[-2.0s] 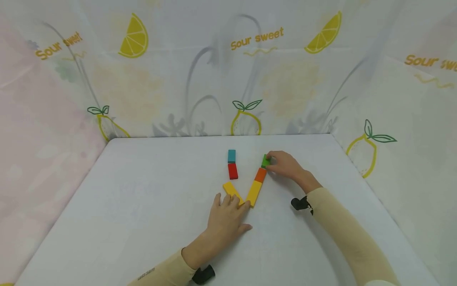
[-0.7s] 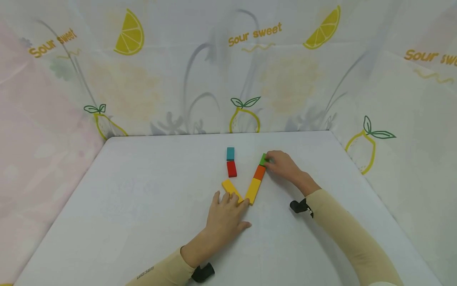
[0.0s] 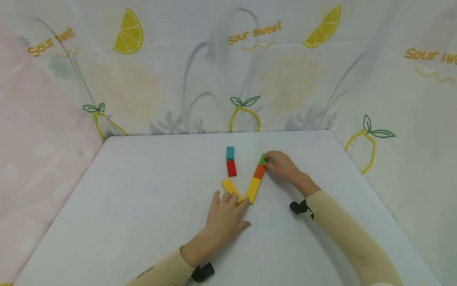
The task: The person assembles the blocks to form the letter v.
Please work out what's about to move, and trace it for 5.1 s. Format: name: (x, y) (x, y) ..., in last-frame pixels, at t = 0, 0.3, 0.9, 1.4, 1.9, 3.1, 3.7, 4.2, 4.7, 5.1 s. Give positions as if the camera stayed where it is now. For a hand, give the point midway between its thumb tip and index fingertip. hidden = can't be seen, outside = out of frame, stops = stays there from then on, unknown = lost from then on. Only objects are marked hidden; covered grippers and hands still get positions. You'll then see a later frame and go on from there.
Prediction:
left hand: (246, 214) (246, 213) (245, 213) (245, 214) (245, 213) (242, 204) (234, 179) (230, 168) stops

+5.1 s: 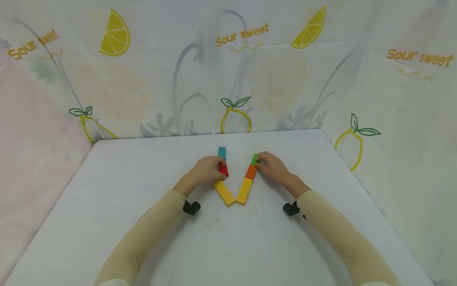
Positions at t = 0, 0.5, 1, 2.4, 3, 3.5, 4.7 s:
red block: (224, 168) (223, 168) (219, 167) (211, 172) stops
left hand: (221, 173) (221, 173) (217, 172) (208, 176) stops

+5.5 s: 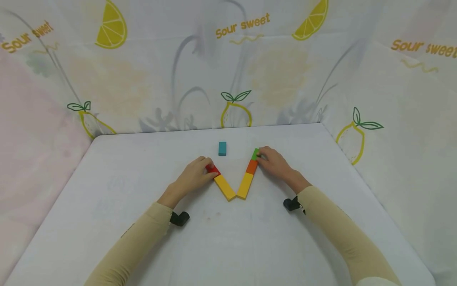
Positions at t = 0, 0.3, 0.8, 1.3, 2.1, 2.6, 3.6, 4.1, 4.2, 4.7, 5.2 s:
left hand: (211, 172) (211, 173) (211, 173) (211, 173) (210, 163) (212, 155) (218, 150) stops

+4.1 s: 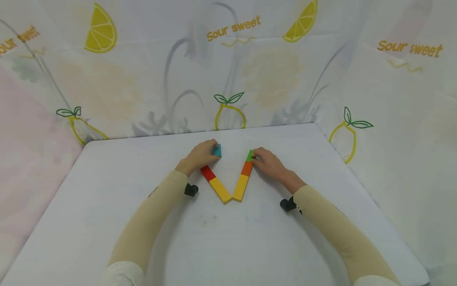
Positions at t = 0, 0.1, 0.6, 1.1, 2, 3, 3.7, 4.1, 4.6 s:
teal blue block: (217, 150) (217, 150) (217, 151) (216, 151) (210, 150) (202, 155) (198, 158) stops
left hand: (214, 153) (215, 153) (215, 154) (215, 155) (208, 153) (200, 158) (196, 161) stops

